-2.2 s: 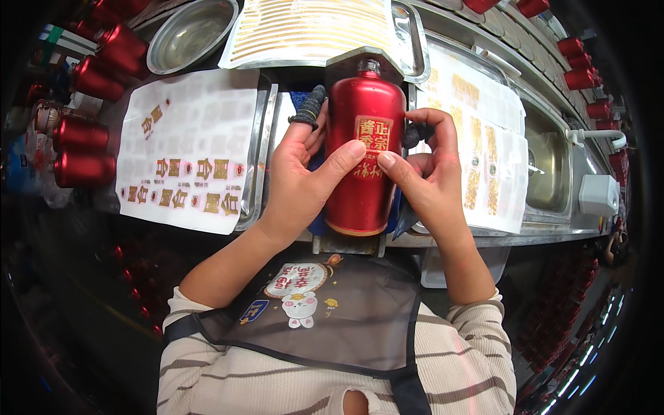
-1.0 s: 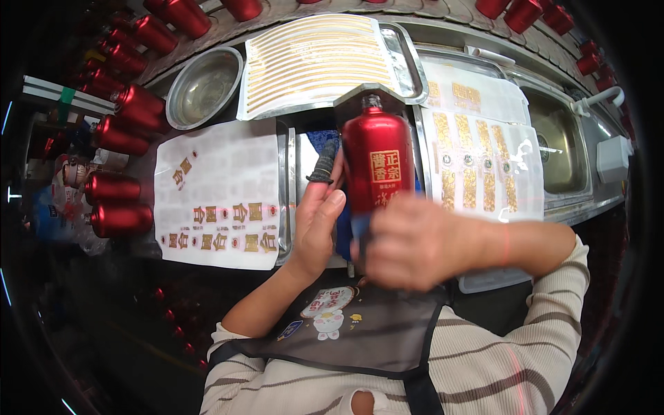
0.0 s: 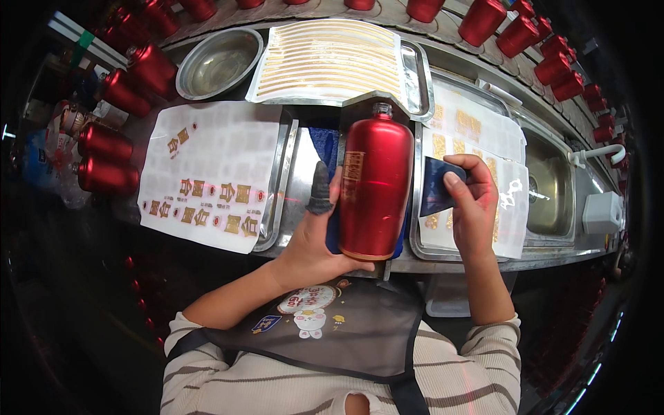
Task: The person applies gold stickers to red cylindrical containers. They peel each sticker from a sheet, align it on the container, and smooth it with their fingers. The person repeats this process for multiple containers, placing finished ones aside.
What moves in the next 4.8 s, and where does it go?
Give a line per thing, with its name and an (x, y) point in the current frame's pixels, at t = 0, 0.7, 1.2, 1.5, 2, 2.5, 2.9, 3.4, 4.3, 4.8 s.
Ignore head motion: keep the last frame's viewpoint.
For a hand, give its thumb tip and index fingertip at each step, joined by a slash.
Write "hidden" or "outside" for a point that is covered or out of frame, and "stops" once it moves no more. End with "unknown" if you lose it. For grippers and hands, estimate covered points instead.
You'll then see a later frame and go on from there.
dark blue scraper: (438, 185) (422, 237) (441, 240) (444, 238) (434, 235) (425, 250) (408, 250) (424, 263) (410, 234) (411, 234)
gold two-character sticker: (179, 139) (179, 139) (182, 141) (180, 137) (177, 96) (236, 76) (253, 100) (373, 175) stops
left hand: (373, 265)/(340, 173) (360, 256)/(343, 176) (181, 130)/(158, 122) (176, 124)/(161, 120) (174, 79)/(165, 71) (228, 62)/(220, 54) (240, 90)/(233, 82) (378, 135)/(377, 114) (379, 133)/(369, 127) (372, 127)/(367, 116)
right hand: (447, 174)/(448, 159) (411, 199)/(424, 182) (432, 192)/(434, 179) (433, 186)/(433, 175) (429, 193)/(430, 179) (417, 218)/(423, 191) (383, 249)/(410, 190) (410, 222)/(422, 173) (386, 205)/(412, 158) (390, 206)/(412, 156)

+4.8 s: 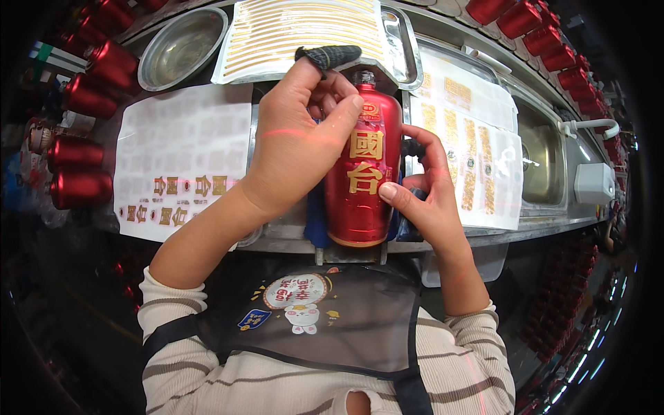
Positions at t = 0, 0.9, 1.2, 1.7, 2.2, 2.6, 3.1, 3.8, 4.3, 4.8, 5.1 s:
dark blue scraper: (407, 216) (405, 212) (399, 202) (398, 204) (405, 210) (400, 184) (401, 176) (403, 200) (409, 189) (400, 179) (397, 178)
left hand: (357, 99)/(350, 87) (368, 191)/(343, 133) (370, 184)/(346, 139) (369, 187)/(345, 144) (364, 182)/(342, 135) (367, 158)/(342, 115) (372, 150)/(347, 114) (373, 178)/(346, 130) (352, 147)/(335, 116) (361, 108)/(349, 99) (359, 104)/(349, 95)
right hand: (382, 187)/(401, 129) (386, 179)/(412, 115) (371, 171)/(375, 113) (371, 175)/(376, 113) (390, 162)/(401, 111) (377, 122)/(389, 95) (374, 111)/(387, 97) (382, 149)/(401, 104) (389, 130)/(399, 97) (371, 119)/(385, 100) (368, 117)/(383, 100)

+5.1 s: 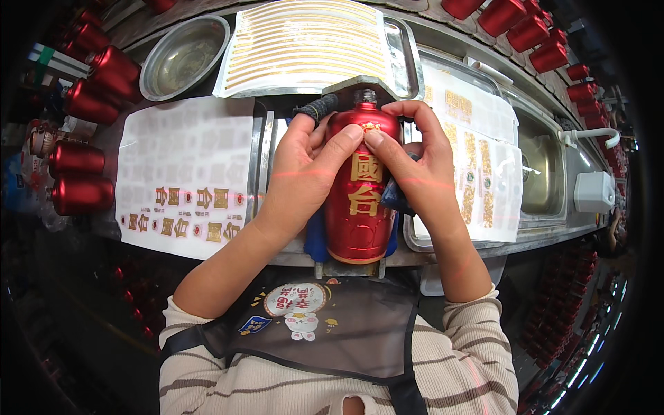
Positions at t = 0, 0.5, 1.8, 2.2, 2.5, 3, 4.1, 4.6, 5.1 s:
dark blue scraper: (396, 195) (401, 195) (398, 185) (399, 189) (402, 188) (407, 186) (399, 236) (399, 239) (438, 175)
left hand: (360, 123)/(350, 111) (362, 118)/(356, 112) (356, 126)/(351, 110) (365, 130)/(350, 113) (362, 126)/(351, 114) (374, 124)/(350, 113) (357, 195)/(339, 157) (359, 200)/(337, 163) (372, 209)/(338, 167)
right hand: (368, 135)/(384, 116) (374, 132)/(383, 116) (374, 125)/(385, 118) (374, 125)/(383, 117) (377, 129)/(384, 116) (384, 127)/(386, 108) (374, 194)/(401, 132) (384, 187)/(406, 131) (443, 162)/(443, 142)

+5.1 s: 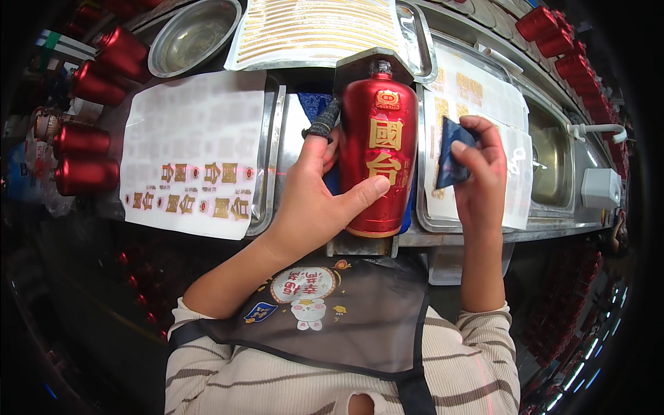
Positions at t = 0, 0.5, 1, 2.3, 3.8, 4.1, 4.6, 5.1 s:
dark blue scraper: (452, 151) (399, 166) (450, 132) (451, 118) (384, 180) (431, 179) (430, 169) (396, 228)
gold two-character sticker: (385, 142) (387, 138) (387, 142) (389, 127) (381, 138) (381, 141) stops
left hand: (387, 182)/(351, 140) (388, 180)/(355, 133) (382, 155)/(364, 130) (391, 156)/(391, 143) (338, 163)/(336, 133) (366, 166)/(351, 128) (375, 186)/(379, 156) (363, 162)/(361, 132)
right hand: (457, 138)/(457, 119) (399, 146)/(405, 122) (449, 118)/(465, 106) (446, 106)/(447, 99) (390, 196)/(384, 181) (428, 164)/(442, 155) (434, 153)/(439, 145) (381, 196)/(385, 173)

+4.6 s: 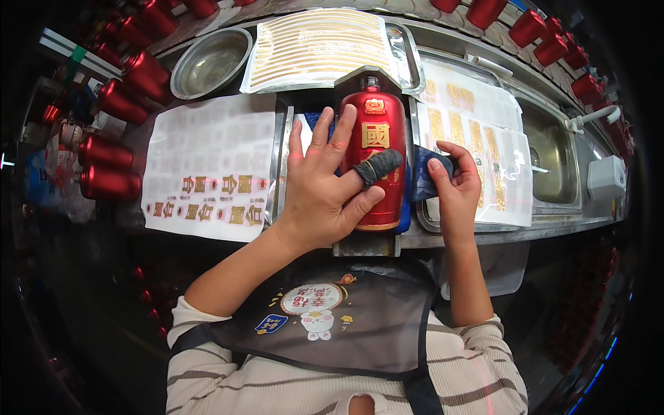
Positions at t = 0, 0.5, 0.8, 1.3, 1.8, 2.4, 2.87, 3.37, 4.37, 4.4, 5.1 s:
dark blue scraper: (428, 173) (398, 225) (412, 218) (408, 172) (431, 182) (503, 214) (530, 215) (542, 220) (442, 238) stops
gold band sticker with green seal: hidden hidden hidden hidden hidden (496, 169) (519, 178) (504, 175) (376, 199) stops
left hand: (377, 189)/(380, 162) (365, 167)/(363, 143) (379, 165)/(364, 148) (357, 109)/(348, 115) (371, 174)/(356, 145) (301, 172)/(293, 137) (301, 173)/(299, 142) (354, 182)/(369, 147) (333, 189)/(327, 178) stops
right hand: (430, 158)/(435, 150) (384, 198)/(384, 175) (391, 200)/(394, 183) (406, 165)/(422, 132) (429, 168)/(442, 155) (502, 190)/(520, 184) (525, 184)/(526, 190) (517, 172)/(524, 173) (414, 198)/(424, 199) stops

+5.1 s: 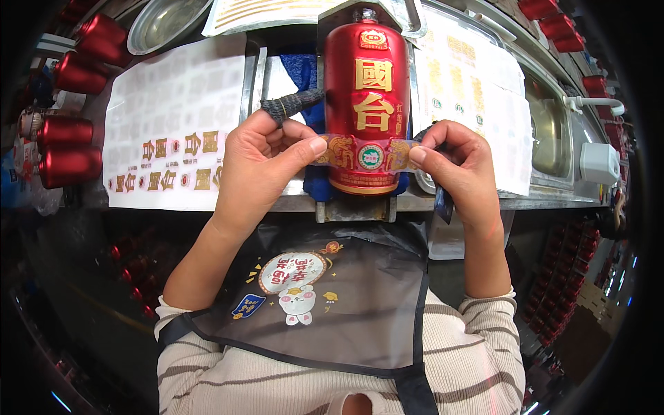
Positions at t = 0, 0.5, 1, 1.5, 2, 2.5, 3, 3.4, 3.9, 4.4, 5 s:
dark blue scraper: (444, 201) (443, 199) (438, 197) (417, 200) (418, 198) (402, 201) (414, 205) (401, 202) (408, 201) (420, 195) (422, 199)
left hand: (320, 139)/(311, 134) (321, 139)/(312, 134) (320, 136)/(312, 126) (335, 140)/(324, 92) (338, 138)/(334, 101) (340, 140)/(331, 94) (317, 141)/(308, 117) (306, 133)/(298, 115) (351, 145)/(324, 86) (366, 150)/(338, 105) (367, 148)/(341, 99)
right hand: (412, 150)/(422, 155) (411, 149)/(421, 154) (408, 147)/(415, 148) (392, 146)/(410, 114) (390, 147)/(411, 114) (374, 151)/(408, 114) (388, 159)/(410, 116) (367, 170)/(408, 118) (387, 145)/(407, 115) (395, 139)/(403, 111) (408, 154)/(409, 136)

